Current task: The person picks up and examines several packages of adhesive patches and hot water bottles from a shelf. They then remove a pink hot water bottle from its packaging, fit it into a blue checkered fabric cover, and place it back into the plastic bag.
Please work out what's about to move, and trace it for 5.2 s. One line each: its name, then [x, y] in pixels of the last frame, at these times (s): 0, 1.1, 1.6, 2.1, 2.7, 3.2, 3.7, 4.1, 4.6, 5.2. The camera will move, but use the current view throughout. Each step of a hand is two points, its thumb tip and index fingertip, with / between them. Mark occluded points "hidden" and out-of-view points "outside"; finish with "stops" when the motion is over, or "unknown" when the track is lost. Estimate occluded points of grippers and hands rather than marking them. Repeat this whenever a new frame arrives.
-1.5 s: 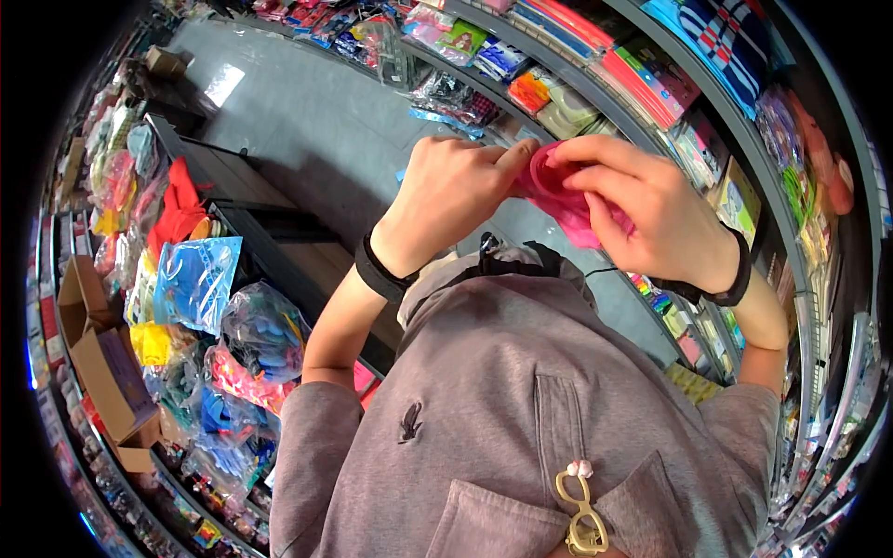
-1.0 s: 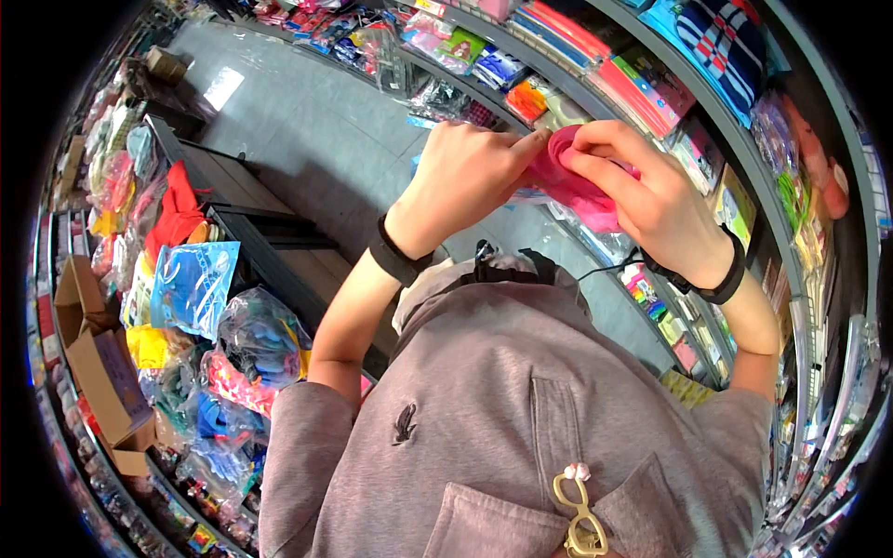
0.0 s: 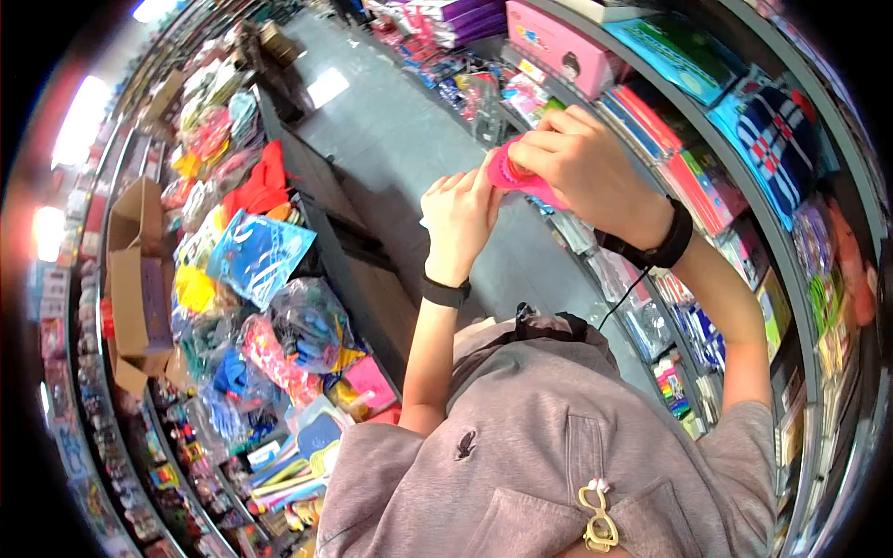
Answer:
pink hot water bottle: [530, 177] [523, 233] [539, 254] [547, 260] [552, 273] [569, 288] [583, 285] [569, 257] [580, 243] [587, 271]
blue printed plastic bag: hidden [407, 276] [432, 297] [429, 293] [429, 285] [513, 292] [527, 283] [443, 257] [450, 259] [534, 276]
left hand: [503, 185]/[498, 153] [478, 234]/[486, 193] [498, 256]/[492, 223] [500, 258]/[495, 225] [508, 260]/[501, 239] [520, 272]/[509, 259] [531, 266]/[520, 253] [516, 241]/[525, 204] [527, 236]/[526, 210] [538, 261]/[546, 241]
right hand: [534, 174]/[526, 159] [542, 223]/[535, 216] [531, 237]/[525, 226] [528, 240]/[544, 225] [530, 239]/[541, 230] [556, 248]/[545, 249] [570, 245]/[577, 238] [553, 217]/[573, 216] [559, 211]/[586, 209] [583, 263]/[568, 211]

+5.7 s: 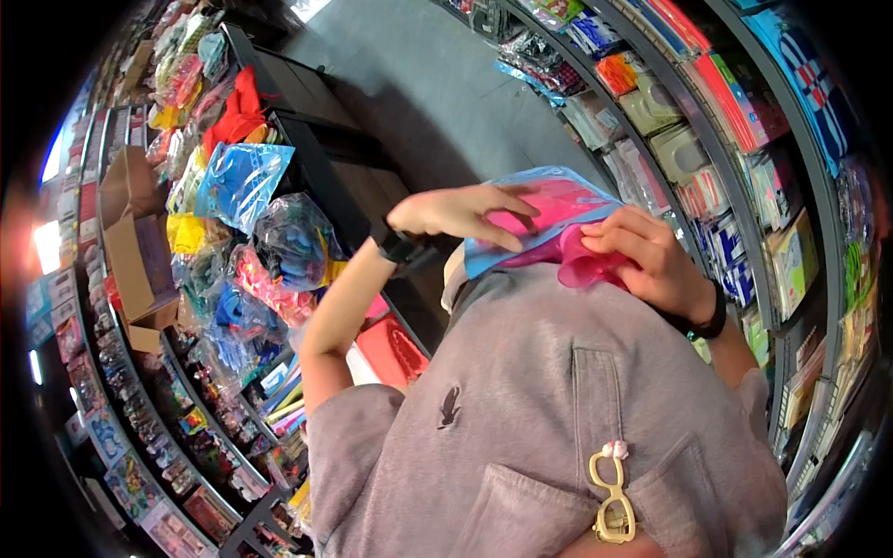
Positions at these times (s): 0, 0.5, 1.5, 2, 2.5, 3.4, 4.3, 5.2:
pink hot water bottle: [561, 223] [585, 222] [556, 179] [613, 171] [615, 180] [578, 110] [614, 180] [620, 152]
blue printed plastic bag: [537, 206] [559, 203] [510, 118] [591, 182] [606, 179] [576, 105] [586, 157] [621, 156]
left hand: [515, 250]/[543, 224] [568, 263]/[548, 233] [560, 164]/[544, 153] [594, 187]/[576, 194] [612, 201]/[599, 218] [611, 179]/[605, 162] [484, 129]/[495, 109] [640, 209]/[614, 193]
right hand: [615, 255]/[593, 239] [626, 271]/[612, 259] [599, 236]/[588, 178] [601, 176]/[609, 170] [624, 202]/[644, 192] [594, 194]/[593, 169] [710, 256]/[698, 244] [638, 205]/[639, 184]

